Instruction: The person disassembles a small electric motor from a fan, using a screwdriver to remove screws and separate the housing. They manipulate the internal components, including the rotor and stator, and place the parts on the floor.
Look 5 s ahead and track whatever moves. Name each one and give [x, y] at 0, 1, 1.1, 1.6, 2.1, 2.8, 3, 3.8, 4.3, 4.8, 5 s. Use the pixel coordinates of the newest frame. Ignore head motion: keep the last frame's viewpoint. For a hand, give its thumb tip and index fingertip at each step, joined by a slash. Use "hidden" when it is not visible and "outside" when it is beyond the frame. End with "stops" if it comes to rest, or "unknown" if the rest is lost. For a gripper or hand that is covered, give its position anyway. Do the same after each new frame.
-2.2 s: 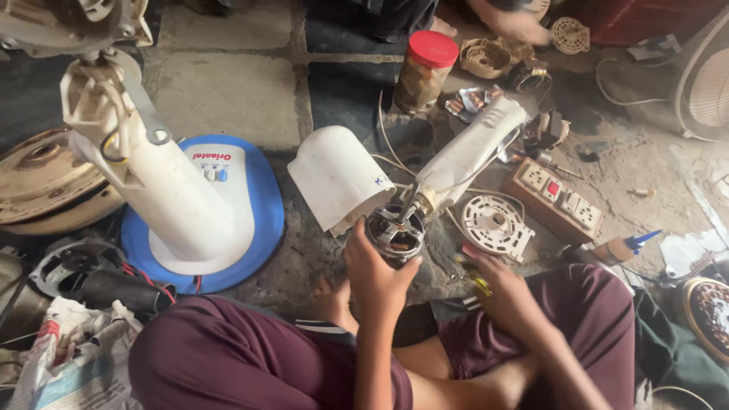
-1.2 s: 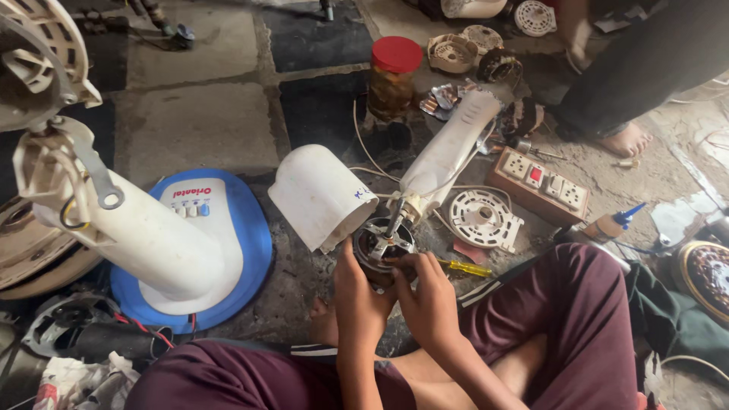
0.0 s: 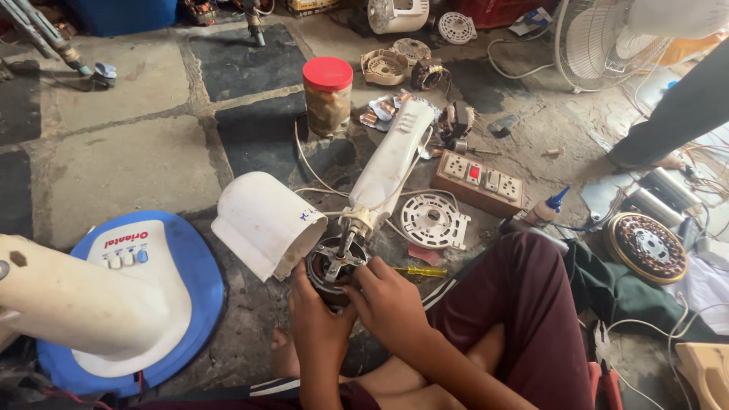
white plastic fan neck arm: [392, 162] [395, 162] [395, 161] [393, 163] [385, 162] [371, 169] stops
left hand: [360, 298]/[303, 261] [358, 302]/[304, 261] [358, 304]/[305, 261] [357, 302]/[305, 262] [351, 303]/[299, 260] [350, 296]/[298, 260] [349, 297]/[294, 264] [349, 299]/[292, 262] [347, 297]/[293, 263] [352, 299]/[291, 263] [346, 293]/[290, 263]
right hand: [348, 292]/[359, 286] [358, 296]/[353, 283] [354, 301]/[351, 278] [360, 302]/[347, 284] [355, 306]/[345, 272] [344, 302]/[344, 270] [348, 309]/[339, 287] [346, 305]/[339, 294] [347, 297]/[345, 283] [351, 300]/[336, 275] [349, 301]/[342, 270]

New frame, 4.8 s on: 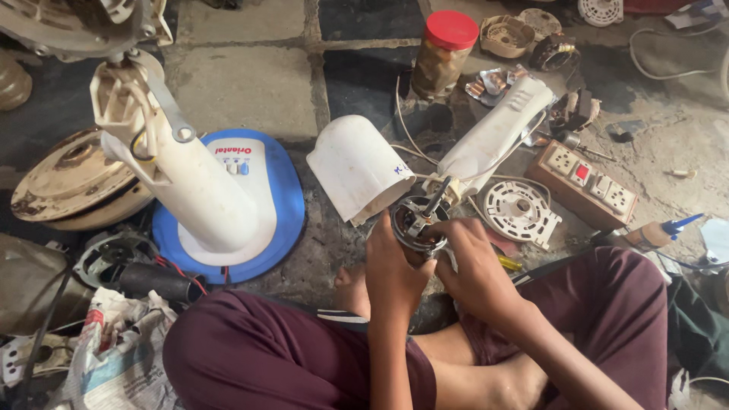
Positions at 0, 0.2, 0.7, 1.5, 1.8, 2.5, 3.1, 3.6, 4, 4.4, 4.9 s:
yellow screwdriver: [508, 262] [508, 262] [508, 262] [508, 262] [508, 262] [485, 252] [517, 239] [494, 226] [494, 224] [494, 220] [484, 222]
metal motor front housing: [420, 222] [418, 223] [419, 221] [417, 222] [422, 222] [423, 228] [448, 247] [453, 250] [454, 249] stops
motor stator with copper windings: [418, 243] [415, 245] [417, 242] [416, 243] [421, 243] [421, 246] [433, 249] [438, 251] [441, 251] [441, 246] [441, 245]
rotor with steel shaft: [431, 208] [429, 211] [430, 207] [429, 208] [434, 208] [437, 217] [468, 243] [470, 251] [472, 250] stops
left hand: [432, 258]/[383, 208] [427, 251]/[382, 207] [425, 257]/[381, 208] [431, 258]/[381, 209] [434, 261]/[384, 209] [444, 258]/[391, 216] [462, 274]/[421, 224] [458, 281]/[428, 224] [459, 281]/[429, 225] [457, 277]/[429, 223] [451, 271]/[432, 224]
right hand: [437, 256]/[431, 228] [434, 257]/[435, 226] [433, 256]/[441, 227] [439, 248]/[439, 232] [453, 231]/[453, 223] [489, 257]/[494, 239] [526, 246]/[519, 235] [492, 236]/[486, 217] [495, 230]/[488, 219] [496, 227]/[491, 221] [477, 226]/[496, 233]

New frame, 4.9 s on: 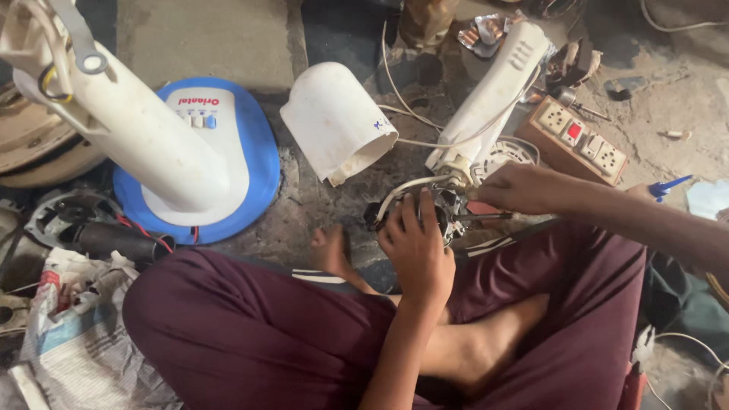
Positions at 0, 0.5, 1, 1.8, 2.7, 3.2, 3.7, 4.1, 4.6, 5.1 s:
yellow screwdriver: [478, 194] [477, 192] [498, 223] [496, 239] [502, 237] [488, 216] [488, 213] [490, 210] [538, 211] [506, 217]
metal motor front housing: [448, 214] [449, 219] [455, 224] [455, 230] [459, 245] [465, 239] stops
motor stator with copper windings: [433, 214] [428, 219] [424, 220] [431, 229] [436, 240] [444, 238] stops
rotor with steel shaft: [467, 218] [468, 226] [477, 241] [473, 238] [478, 251] [485, 252] stops
white plastic fan neck arm: [493, 97] [482, 104] [484, 93] [492, 96] [503, 106] stops
left hand: [441, 242]/[425, 192] [440, 229]/[428, 193] [458, 254]/[447, 217] [410, 213]/[388, 200] [416, 210]/[412, 213] [471, 252]/[429, 210] [468, 252]/[430, 210] [468, 253]/[431, 210] [469, 251]/[431, 210] [465, 261]/[430, 208]
right hand: [471, 197]/[489, 205] [482, 186]/[487, 186] [513, 223]/[513, 202] [505, 234]/[487, 223] [494, 243]/[497, 211] [474, 224]/[475, 218] [472, 224]/[475, 218] [469, 224]/[472, 219] [513, 230]/[507, 221] [499, 224]/[497, 217]

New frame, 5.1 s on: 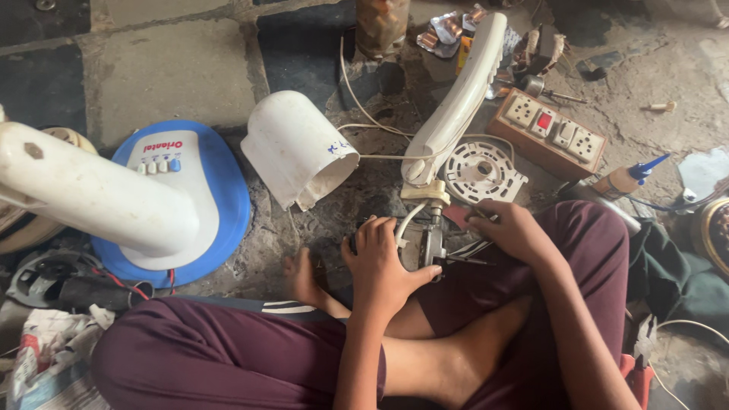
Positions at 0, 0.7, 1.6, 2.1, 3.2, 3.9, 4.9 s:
yellow screwdriver: [482, 215] [485, 217] [513, 221] [500, 209] [522, 199] [432, 250] [550, 219]
metal motor front housing: [434, 249] [431, 249] [434, 249] [386, 239] [392, 245] [402, 248] [460, 242]
motor stator with copper windings: [412, 245] [404, 248] [412, 244] [364, 228] [368, 238] [375, 242] [440, 257]
rotor with steel shaft: [456, 259] [450, 255] [457, 254] [408, 251] [412, 255] [415, 256] [473, 240]
white plastic fan neck arm: [460, 102] [456, 98] [460, 103] [459, 108] [453, 107] [470, 105] [477, 103]
left hand: [437, 270]/[394, 220] [369, 225]/[361, 215] [406, 236]/[391, 217] [353, 209]/[347, 195] [362, 225]/[356, 204] [372, 275]/[368, 210] [449, 287]/[432, 219]
right hand: [474, 223]/[473, 215] [475, 224]/[479, 213] [490, 209]/[478, 213] [484, 205]/[472, 210] [532, 178]/[521, 176] [425, 274]/[421, 241] [540, 210]/[516, 209]

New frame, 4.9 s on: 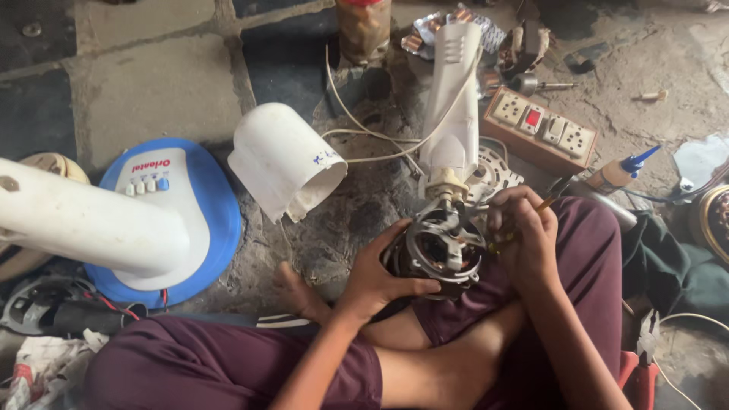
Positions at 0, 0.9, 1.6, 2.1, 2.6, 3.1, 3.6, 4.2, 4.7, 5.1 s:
yellow screwdriver: [535, 213] [449, 248] hidden hidden hidden hidden hidden hidden [474, 229] [416, 236]
metal motor front housing: [447, 244] [357, 200] [381, 212] [390, 218] [383, 231] [340, 224] [322, 232] [324, 232] [304, 217] [302, 206]
motor stator with copper windings: [427, 260] [382, 228] [406, 241] [413, 249] [400, 269] [404, 296] [417, 307] [437, 300] [411, 265] [352, 254]
rotor with steel shaft: [459, 240] [340, 190] [368, 198] [378, 203] [366, 227] [354, 235] [332, 227] [330, 225] [289, 200] [300, 193]
white plastic fan neck arm: [453, 100] [424, 90] [435, 89] [433, 94] [428, 111] [413, 112] [418, 116] [417, 112] [418, 112] [406, 96]
left hand: [437, 290]/[417, 221] [359, 237]/[373, 222] [389, 248]/[380, 221] [400, 254]/[383, 216] [407, 242]/[348, 201] [326, 221]/[302, 210] [276, 224]/[315, 215] [277, 226]/[323, 218] [276, 227]/[307, 216] [289, 218]/[312, 210]
right hand: [524, 204]/[501, 205] [439, 253]/[433, 243] [414, 252]/[434, 196] [412, 247]/[424, 197] [402, 268]/[419, 208] [433, 283]/[455, 225] [440, 297]/[463, 230] [470, 288]/[492, 236] [456, 223]/[448, 225] [402, 223]/[399, 231]

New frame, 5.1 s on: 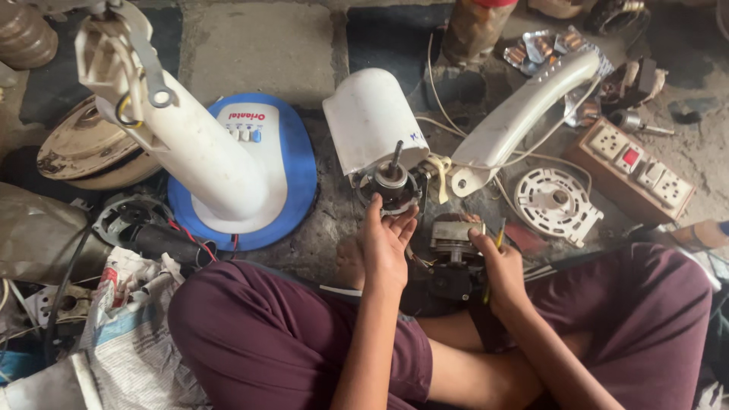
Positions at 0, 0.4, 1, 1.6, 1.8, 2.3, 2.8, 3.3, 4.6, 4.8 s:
yellow screwdriver: [497, 248] [483, 239] [484, 247] hidden hidden hidden hidden hidden hidden hidden
metal motor front housing: [390, 191] [398, 183] [422, 186] [430, 186] [427, 185] [426, 183] [420, 190] stops
motor stator with copper windings: [457, 241] [434, 240] [401, 250] stops
rotor with steel shaft: [391, 179] [403, 176] [434, 192] [441, 202] [444, 203] [447, 204] [443, 209] [445, 211] [442, 207] [449, 223]
white plastic fan neck arm: [525, 114] [512, 122] [524, 111] [512, 109] [503, 108] [494, 113] [491, 115] [495, 114] [509, 117] [515, 116]
left hand: [376, 199]/[395, 198] [387, 197]/[398, 196] [416, 210]/[421, 206] [419, 207]/[413, 175] [430, 200]/[416, 173] [435, 192]/[423, 172] [432, 192]/[420, 171] [434, 192]/[418, 173] [431, 189]/[421, 183] [431, 188]/[422, 183]
right hand: [477, 234]/[468, 242] [473, 234]/[470, 257] [545, 222]/[536, 214] [511, 191]/[453, 201] [467, 196]/[443, 214] [451, 214]/[456, 195] [448, 223]/[465, 199] [450, 218]/[460, 204] [429, 215]/[432, 196] [436, 243]/[462, 211]

